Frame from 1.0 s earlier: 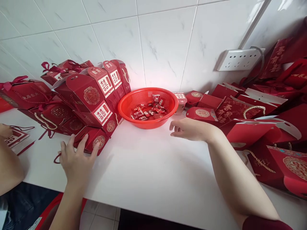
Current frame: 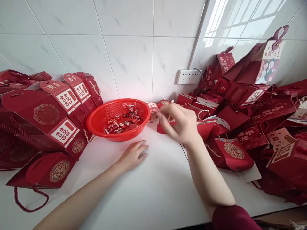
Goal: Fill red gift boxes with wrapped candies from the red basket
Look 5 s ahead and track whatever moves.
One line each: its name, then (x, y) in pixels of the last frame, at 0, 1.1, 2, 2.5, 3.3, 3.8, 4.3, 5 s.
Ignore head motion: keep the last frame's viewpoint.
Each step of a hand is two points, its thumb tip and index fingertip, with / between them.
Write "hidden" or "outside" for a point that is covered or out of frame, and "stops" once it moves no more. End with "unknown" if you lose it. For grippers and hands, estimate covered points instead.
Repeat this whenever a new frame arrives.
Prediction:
small red gift box with gold emblem and cord handle: (164, 128) (146, 152) (157, 156) (155, 162) (148, 153) stops
left hand: (147, 154)/(149, 147) (151, 166)/(145, 147) (151, 170)/(158, 172) (150, 177)/(156, 161) (134, 162)/(140, 153) (121, 119)/(118, 115) unknown
right hand: (162, 119)/(155, 118) (150, 140)/(154, 146) (144, 142)/(161, 146) (145, 150)/(139, 145) (151, 140)/(155, 140) (155, 129)/(152, 129) (160, 131)/(158, 134) (141, 127)/(145, 138)

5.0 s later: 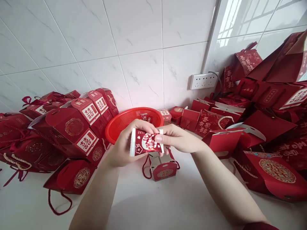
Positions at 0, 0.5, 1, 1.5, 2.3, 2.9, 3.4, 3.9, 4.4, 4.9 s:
red candy packet with white heart and white ends: (147, 142) (143, 124) (153, 142) (156, 139) (159, 138) (144, 132) (149, 138) (152, 129) (170, 144) (173, 150)
left hand: (155, 152)/(151, 133) (145, 129)/(154, 133) (154, 138)/(151, 142) (157, 147)/(159, 146) (151, 132)/(153, 146) (147, 125)/(156, 137) (146, 125)/(161, 139) (146, 123)/(155, 123) (167, 156)/(168, 132) (168, 164)/(169, 139)
right hand: (155, 140)/(159, 150) (150, 138)/(154, 147) (155, 133)/(163, 139) (162, 137)/(168, 142) (169, 138)/(172, 141) (159, 147)/(153, 140) (157, 155)/(150, 132) (162, 136)/(169, 136) (167, 136)/(174, 140) (178, 141)/(187, 151)

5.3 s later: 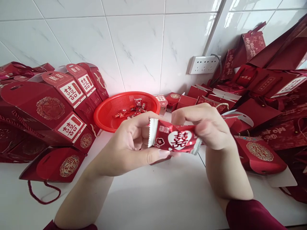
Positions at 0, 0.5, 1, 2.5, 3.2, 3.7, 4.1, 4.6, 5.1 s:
small red gift box with gold emblem and cord handle: (161, 160) (162, 149) (160, 151) (158, 148) stops
red candy packet with white heart and white ends: (175, 137) (158, 141) (160, 148) stops
red candy with round white label: hidden hidden hidden hidden (152, 102) (156, 119) (155, 120) (152, 117) hidden
left hand: (170, 152)/(170, 136) (145, 134)/(143, 135) (144, 140)/(146, 139) (137, 106)/(136, 105) (151, 102)/(149, 106) (160, 120)/(156, 126) (156, 126)/(155, 131) (152, 123)/(151, 131) (152, 116)/(152, 133)
right hand: (194, 132)/(182, 136) (157, 138)/(151, 135) (159, 138)/(153, 141) (183, 103)/(179, 107) (171, 103)/(171, 112) unknown

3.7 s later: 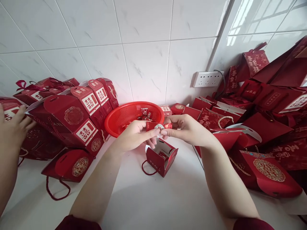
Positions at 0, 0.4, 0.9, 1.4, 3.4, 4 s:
left hand: (162, 130)/(159, 135) (158, 135)/(157, 140) (155, 132)/(154, 139) (155, 126)/(155, 141) (150, 152)/(150, 149) (140, 118)/(140, 116)

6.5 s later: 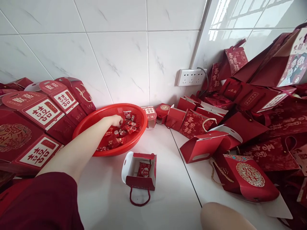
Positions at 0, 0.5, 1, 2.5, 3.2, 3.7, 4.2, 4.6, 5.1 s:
shiny red candy with black and white label: hidden (116, 123) (113, 132) (138, 219) (130, 170) (131, 180) (129, 175) (130, 173) (128, 172)
left hand: (124, 124)/(124, 124) (120, 126)/(122, 123) (112, 131)/(123, 123) (121, 202)/(135, 205) (127, 187)/(131, 178) (128, 205)/(135, 183) (131, 201)/(137, 178) (132, 196)/(136, 177) (131, 202)/(135, 186)

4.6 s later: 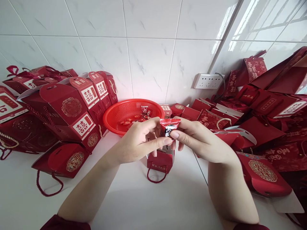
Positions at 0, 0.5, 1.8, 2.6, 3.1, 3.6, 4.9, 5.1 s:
small red gift box with gold emblem and cord handle: (160, 159) (160, 159) (160, 159) (162, 156) (161, 149) stops
shiny red candy with black and white label: (169, 128) (168, 128) (169, 125) (170, 133) (168, 136) hidden hidden hidden
left hand: (173, 140)/(172, 134) (172, 143)/(171, 139) (161, 129)/(159, 137) (156, 151)/(154, 149) (153, 157)/(160, 144) unknown
right hand: (171, 135)/(169, 138) (170, 136)/(166, 140) (170, 135)/(165, 113) (175, 139)/(167, 134) (177, 141)/(166, 136) (167, 137)/(163, 136) (168, 136)/(168, 136) (163, 143)/(168, 147)

